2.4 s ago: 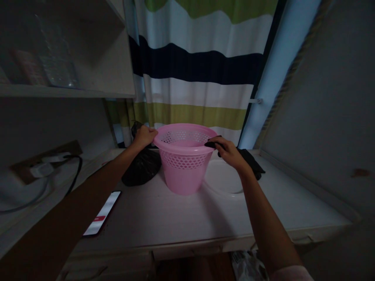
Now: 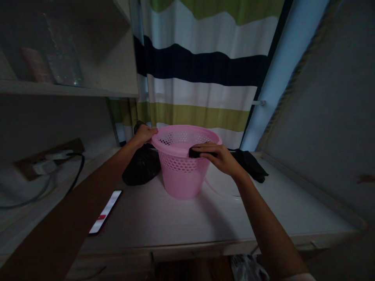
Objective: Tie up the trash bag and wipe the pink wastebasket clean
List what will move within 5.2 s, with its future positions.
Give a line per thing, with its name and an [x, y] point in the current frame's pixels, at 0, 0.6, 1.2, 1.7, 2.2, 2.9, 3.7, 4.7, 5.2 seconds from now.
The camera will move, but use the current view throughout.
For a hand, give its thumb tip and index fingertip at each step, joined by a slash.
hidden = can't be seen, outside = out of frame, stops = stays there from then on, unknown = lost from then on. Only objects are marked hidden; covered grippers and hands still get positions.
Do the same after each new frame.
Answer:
black cleaning cloth: [197, 152] [170, 147] [209, 147] [212, 145] [197, 148] [205, 146] [204, 147] [191, 147] [211, 145]
right hand: [198, 155]/[189, 150] [164, 150]/[158, 145] [210, 151]/[203, 147] [214, 150]/[208, 146] [193, 151]/[188, 146] [207, 149]/[201, 146] [205, 151]/[198, 147] [183, 149]/[181, 147] [214, 149]/[207, 146]

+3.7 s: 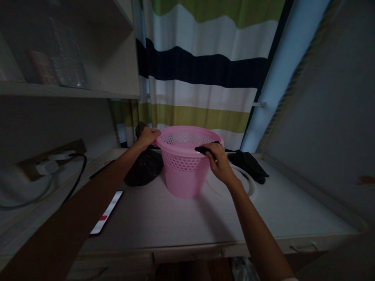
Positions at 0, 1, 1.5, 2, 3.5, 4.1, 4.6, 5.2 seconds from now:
black cleaning cloth: [205, 148] [193, 148] [213, 146] [198, 149] [174, 146] [183, 151] [157, 141] [157, 142]
right hand: [207, 152]/[200, 148] [184, 150]/[182, 148] [215, 150]/[208, 147] [193, 151]/[189, 148] [167, 147]/[163, 146] [185, 156]/[174, 147] [157, 144]/[156, 141] [159, 143]/[159, 141]

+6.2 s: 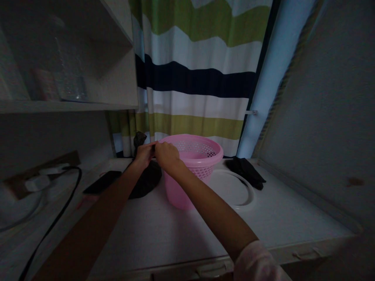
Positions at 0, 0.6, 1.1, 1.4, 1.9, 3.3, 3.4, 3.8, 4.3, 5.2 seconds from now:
black cleaning cloth: [155, 150] [161, 154] [169, 159] [195, 164] [172, 160] [175, 159] [173, 159] [197, 165] [185, 163] [203, 163]
left hand: [157, 142]/[158, 143] [163, 142]/[162, 143] [165, 148]/[168, 142] [164, 147]/[167, 141] [163, 147]/[165, 141] [162, 145]/[161, 145] [162, 147]/[162, 148] [160, 148]/[163, 149] [160, 145]/[162, 147] [160, 146]/[163, 146]
right hand: [160, 148]/[158, 150] [163, 158]/[163, 156] [170, 163]/[167, 156] [195, 168]/[186, 160] [172, 164]/[167, 156] [173, 165]/[169, 158] [170, 164]/[167, 157] [198, 168]/[191, 160] [185, 167]/[179, 159] [202, 168]/[194, 160]

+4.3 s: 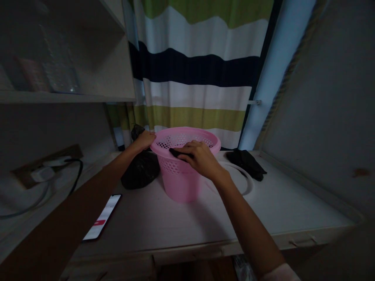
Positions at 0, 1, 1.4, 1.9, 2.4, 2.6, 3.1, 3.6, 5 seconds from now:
black cleaning cloth: [179, 153] [196, 153] [173, 153] [204, 156] [195, 157] [191, 156] [183, 154] [209, 148] [198, 150]
right hand: [178, 157]/[173, 149] [195, 157]/[188, 150] [173, 158]/[163, 151] [200, 160]/[198, 158] [186, 161]/[192, 155] [181, 160]/[183, 151] [173, 157]/[176, 152] [206, 145]/[205, 151] [193, 147]/[197, 155]

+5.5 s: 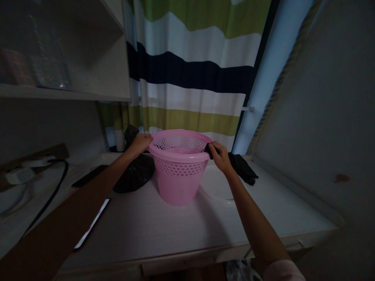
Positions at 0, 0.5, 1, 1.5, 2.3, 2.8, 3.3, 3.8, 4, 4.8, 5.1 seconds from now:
black cleaning cloth: [209, 150] [208, 150] [202, 153] [207, 150] [190, 159] [186, 156] [169, 155] [180, 158] [169, 156] [191, 156] [197, 151]
right hand: [209, 145]/[208, 152] [206, 144]/[208, 154] [200, 149]/[200, 156] [204, 145]/[205, 154] [184, 157]/[184, 155] [179, 152]/[183, 157] [157, 155]/[165, 155] [172, 158]/[172, 153] [158, 152]/[166, 154] [185, 152]/[186, 157] [194, 146]/[196, 155]

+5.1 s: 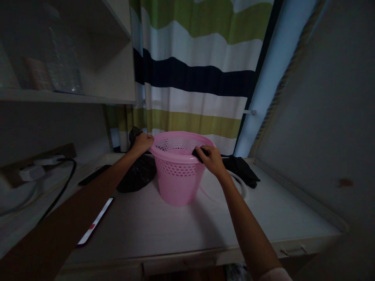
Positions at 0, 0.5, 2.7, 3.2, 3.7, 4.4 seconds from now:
black cleaning cloth: [199, 153] [176, 157] [187, 159] [190, 160] [197, 159] [193, 162]
right hand: [196, 148]/[197, 157] [166, 153]/[171, 157] [185, 152]/[188, 161] [183, 159]/[182, 157] [192, 157]/[189, 156] [188, 164]/[181, 155]

